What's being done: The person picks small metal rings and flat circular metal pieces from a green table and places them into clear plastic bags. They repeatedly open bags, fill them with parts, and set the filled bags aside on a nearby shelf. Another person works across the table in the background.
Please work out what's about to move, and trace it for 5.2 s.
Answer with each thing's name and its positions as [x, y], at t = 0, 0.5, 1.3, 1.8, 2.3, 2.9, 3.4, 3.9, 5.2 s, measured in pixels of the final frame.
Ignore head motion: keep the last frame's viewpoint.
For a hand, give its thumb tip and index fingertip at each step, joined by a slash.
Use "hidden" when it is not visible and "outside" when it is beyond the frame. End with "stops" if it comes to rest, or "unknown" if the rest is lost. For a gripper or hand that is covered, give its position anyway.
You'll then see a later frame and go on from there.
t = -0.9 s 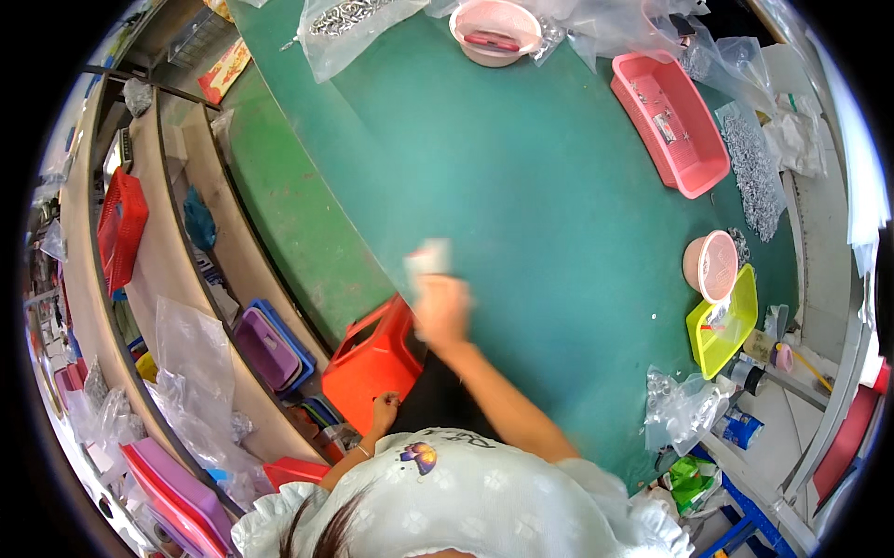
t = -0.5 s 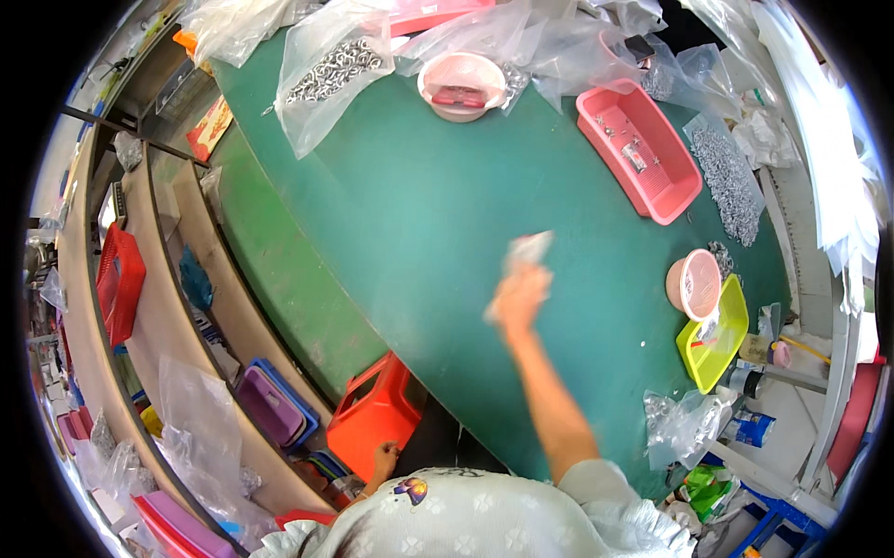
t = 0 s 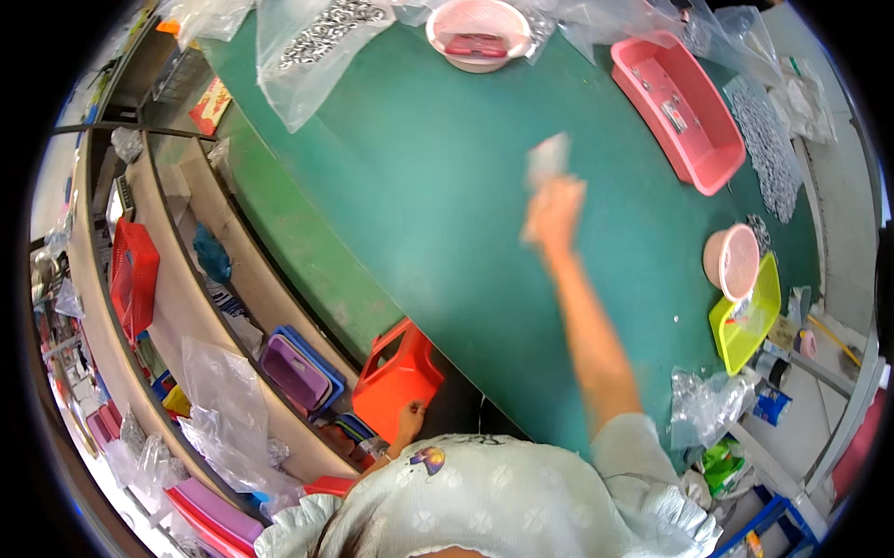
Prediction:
white work glove: [546, 170] [513, 334] [614, 387] [647, 432] stops
black waist bag with strap: hidden hidden hidden [534, 501] [553, 517] [549, 542] [508, 521] [473, 507] [623, 556]
left hand: [419, 406]/[420, 403] [416, 389]/[417, 386] [452, 388]/[452, 378] [515, 516]/[520, 497] [533, 529]/[541, 516] [493, 538]/[486, 524] [459, 533]/[460, 520] [457, 517]/[455, 501] [383, 396]/[379, 387]
right hand: [541, 204]/[545, 200] [544, 354]/[537, 361] [596, 426]/[608, 415] [547, 517]/[554, 506] [557, 519]/[563, 508] [594, 540]/[600, 536] [567, 512]/[567, 511] [525, 523]/[524, 512] outside

